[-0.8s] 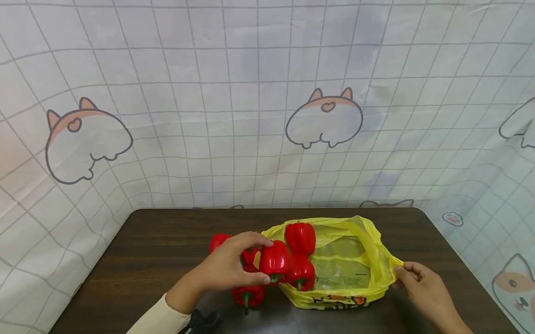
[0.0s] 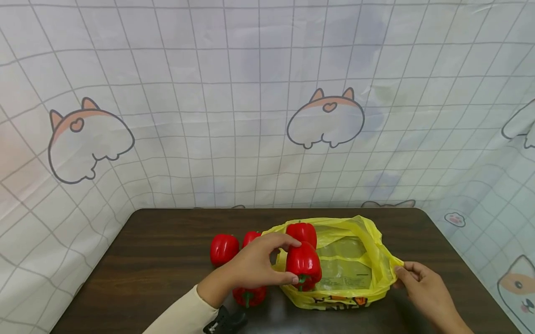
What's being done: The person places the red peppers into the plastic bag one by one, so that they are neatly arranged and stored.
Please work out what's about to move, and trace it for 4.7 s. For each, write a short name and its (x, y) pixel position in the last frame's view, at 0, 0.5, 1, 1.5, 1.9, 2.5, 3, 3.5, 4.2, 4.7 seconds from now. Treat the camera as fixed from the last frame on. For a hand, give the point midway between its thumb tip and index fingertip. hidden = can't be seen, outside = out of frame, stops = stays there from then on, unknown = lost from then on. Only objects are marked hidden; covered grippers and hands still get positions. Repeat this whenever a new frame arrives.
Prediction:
red bell pepper: (304, 264) (316, 264) (325, 264) (331, 265) (333, 267) (332, 270) stops
left hand: (297, 258) (308, 260) (317, 259) (324, 260) (327, 261) (328, 267) (327, 269) (320, 267) (295, 260) (267, 254)

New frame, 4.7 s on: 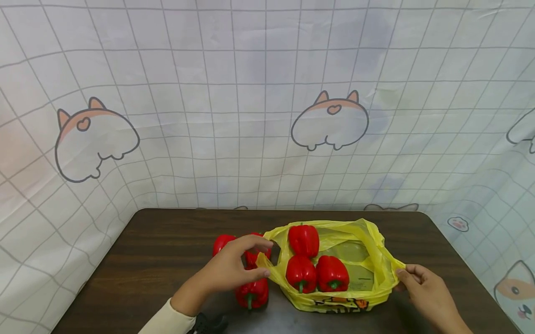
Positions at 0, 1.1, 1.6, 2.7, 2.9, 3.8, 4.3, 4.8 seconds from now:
red bell pepper: (224, 244) (224, 244) (224, 244) (227, 251) (227, 250) (229, 236) (239, 229) (257, 226)
left hand: (270, 255) (223, 244) (222, 244) (224, 247) (224, 247) (225, 233) (234, 227) (250, 224)

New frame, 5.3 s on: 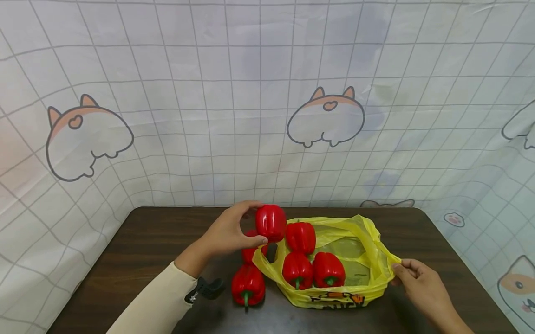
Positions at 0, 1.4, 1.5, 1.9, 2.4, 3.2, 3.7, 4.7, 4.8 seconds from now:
red bell pepper: (271, 223) (305, 228) (308, 228) (314, 230) (321, 232) (325, 232) (321, 234) (317, 239) (317, 239)
left hand: (264, 221) (299, 224) (301, 225) (308, 226) (315, 228) (321, 228) (318, 230) (314, 229) (312, 228)

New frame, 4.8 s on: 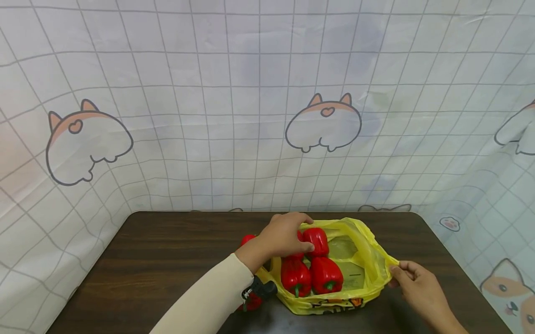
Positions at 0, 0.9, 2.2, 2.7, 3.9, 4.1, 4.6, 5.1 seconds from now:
red bell pepper: (252, 300) (252, 300) (252, 300) (252, 300) (250, 289) (250, 288) (246, 288) (242, 267)
left hand: (310, 232) (265, 233) (240, 266) (241, 275) (242, 281) (242, 282) (238, 281) (230, 264)

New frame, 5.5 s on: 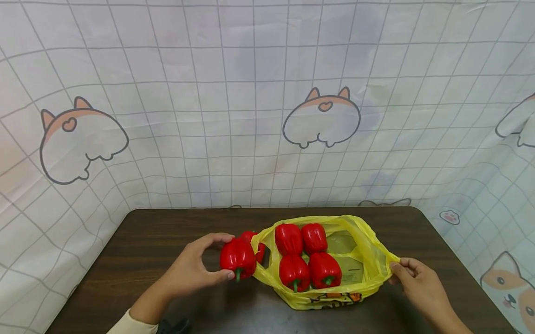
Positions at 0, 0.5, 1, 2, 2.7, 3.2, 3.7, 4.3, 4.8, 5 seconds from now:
red bell pepper: (238, 258) (257, 255) (272, 252) (303, 250) (321, 253) (328, 253) (338, 253) (349, 255) (352, 256) (354, 257)
left hand: (235, 253) (253, 251) (266, 249) (297, 246) (314, 248) (321, 248) (331, 248) (343, 250) (346, 252) (348, 253)

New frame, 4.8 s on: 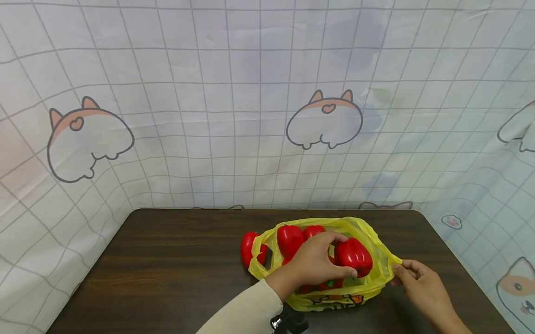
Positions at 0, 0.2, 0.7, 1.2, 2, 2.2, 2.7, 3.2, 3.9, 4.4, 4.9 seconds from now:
red bell pepper: (354, 258) (356, 259) (360, 262) (358, 270) stops
left hand: (348, 253) (350, 254) (355, 258) (356, 266) (342, 261) (334, 254) (298, 236) (276, 234) (252, 234) (248, 239) (250, 243)

